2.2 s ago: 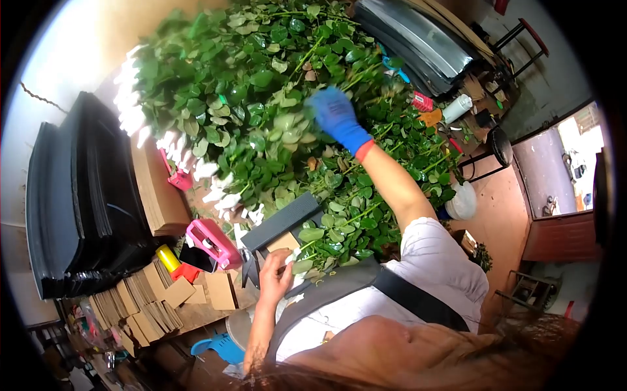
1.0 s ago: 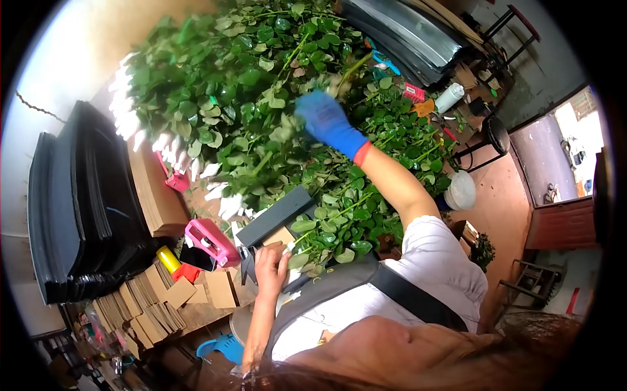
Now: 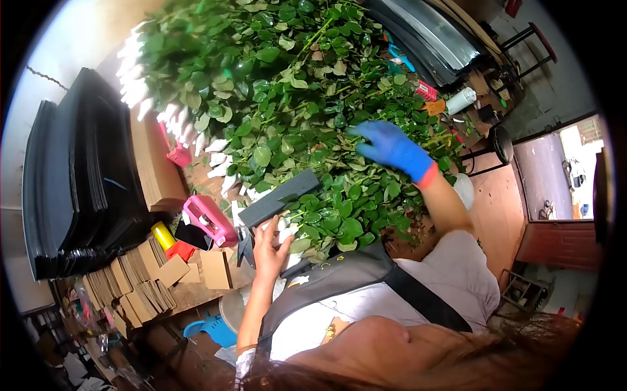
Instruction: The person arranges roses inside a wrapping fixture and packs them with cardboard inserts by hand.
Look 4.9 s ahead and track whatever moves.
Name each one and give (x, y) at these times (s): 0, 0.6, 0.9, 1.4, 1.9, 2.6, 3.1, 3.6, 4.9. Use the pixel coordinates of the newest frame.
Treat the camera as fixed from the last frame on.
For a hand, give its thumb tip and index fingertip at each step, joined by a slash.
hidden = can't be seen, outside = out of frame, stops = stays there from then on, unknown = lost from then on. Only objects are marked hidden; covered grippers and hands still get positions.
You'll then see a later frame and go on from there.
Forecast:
leafy long-stemmed rose: (309, 147) (308, 124) (352, 140) (356, 201) (343, 203) (315, 203) (321, 198) (315, 205) (315, 205)
white mesh bud sleeve: (221, 168) (216, 182) (290, 168) (277, 229) (279, 223) (252, 235) hidden hidden hidden
white mesh bud sleeve: hidden hidden hidden hidden hidden (279, 254) (279, 254) (279, 254) (243, 274)
left hand: (292, 240)/(276, 218) (291, 238)/(273, 224) (290, 240)/(276, 220) (287, 237)/(275, 220) (289, 237)/(273, 220) (238, 244)/(243, 247) (257, 237)/(255, 236) (261, 255)/(255, 259) (251, 264)/(253, 270)
right hand: (362, 147)/(351, 132) (345, 113)/(329, 103) (389, 111)/(379, 103) (371, 187)/(361, 179) (293, 227)/(292, 211) (288, 217)/(292, 208) (291, 218)/(286, 207) (297, 232)/(293, 214) (301, 246)/(305, 237)

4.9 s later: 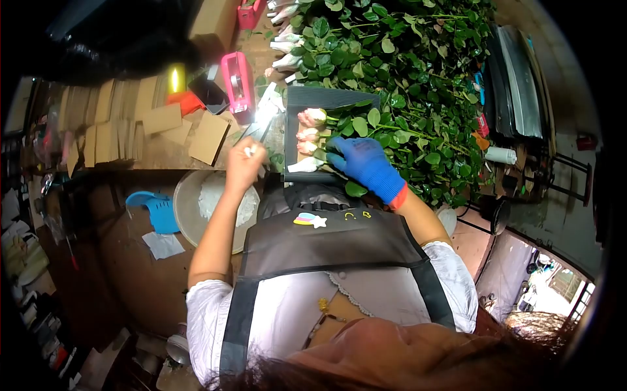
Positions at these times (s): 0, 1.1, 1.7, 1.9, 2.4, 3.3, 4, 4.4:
left hand: (263, 146)/(259, 154) (315, 166)/(299, 123) (310, 167)/(303, 128) (311, 154)/(303, 129) (313, 145)/(309, 133) (316, 141)/(304, 120) (316, 132)/(308, 124) (315, 134)/(306, 128)
right hand: (329, 157)/(336, 151) (327, 165)/(330, 160) (324, 154)/(325, 151) (326, 157)/(330, 154) (320, 146)/(326, 137) (328, 134)/(332, 131) (323, 125)/(325, 116) (316, 121)/(325, 120)

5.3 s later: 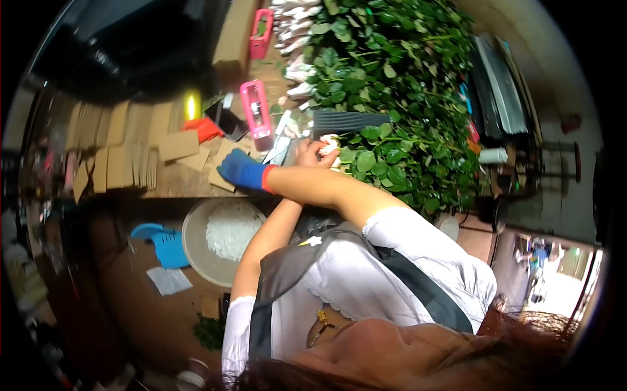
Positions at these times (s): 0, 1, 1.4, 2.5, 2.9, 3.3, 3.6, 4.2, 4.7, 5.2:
black corrugated wrapping sheet: (345, 142) (345, 142) (361, 157) (355, 156) (351, 162) (346, 157) (345, 159) (345, 159) (343, 159) (339, 157)
brown cardboard insert: (227, 164) (336, 161) (340, 162) (336, 141) hidden hidden hidden hidden hidden hidden
metal plier stapler: (279, 149) (279, 149) (279, 149) (279, 149) (279, 149) (279, 149) (280, 148) (298, 163) (291, 178) (294, 186)
left hand: (336, 155)/(324, 146) (319, 160)/(317, 147) (341, 184)/(341, 140) (334, 194)/(346, 173) (333, 193)/(349, 166) (325, 190)/(324, 176) (278, 167)/(272, 149) (289, 182)/(297, 156) (276, 188)/(275, 171) (284, 189)/(282, 186)
right hand: (229, 166)/(224, 164) (350, 157)/(352, 160) (373, 209)/(375, 217) (351, 153)/(353, 148) (355, 152)/(348, 143) (361, 168)/(350, 155) stops

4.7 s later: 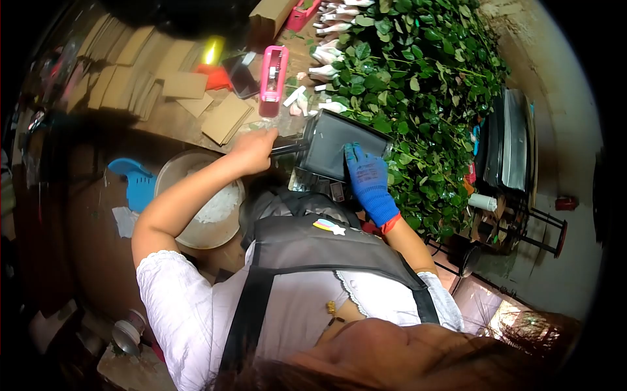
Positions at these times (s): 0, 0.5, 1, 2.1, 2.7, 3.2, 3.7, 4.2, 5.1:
black corrugated wrapping sheet: (343, 149) (340, 145) (347, 149) (367, 158) (359, 157) (359, 158) (364, 155) (342, 152) (350, 151)
metal plier stapler: (285, 150) (286, 159) hidden (398, 174) (395, 182) (382, 185) (400, 187) (287, 123) (282, 131)
left hand: (266, 155)/(271, 138) (274, 159)/(273, 155) (300, 103)/(299, 100) (356, 170)/(382, 136) (350, 169)/(368, 150) (350, 170)/(368, 152) (354, 187)/(367, 159) (285, 144)/(279, 118) (269, 105)/(268, 117)
right hand: (356, 167)/(350, 147) (358, 165)/(351, 146) (355, 168)/(351, 147) (384, 187)/(395, 173) (390, 205)/(399, 191) (376, 203)/(391, 185) (392, 203)/(407, 190) (382, 168)/(388, 150) (373, 188)/(386, 167)

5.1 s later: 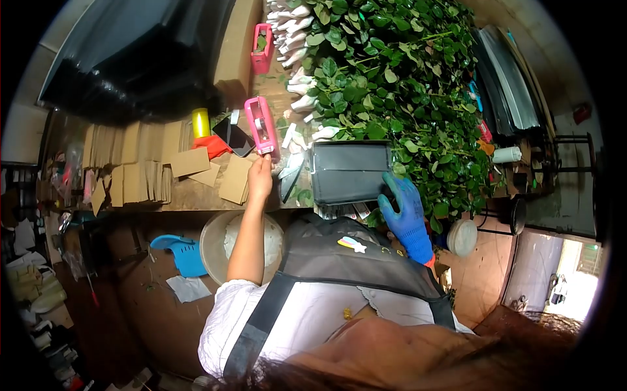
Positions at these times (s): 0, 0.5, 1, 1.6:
left hand: (267, 156)/(271, 166) (341, 166)/(329, 173) (322, 195)/(302, 200) (261, 122)/(259, 114)
right hand: (383, 199)/(387, 175) (378, 197)/(378, 174) (354, 165)/(347, 151) (337, 191)/(335, 170)

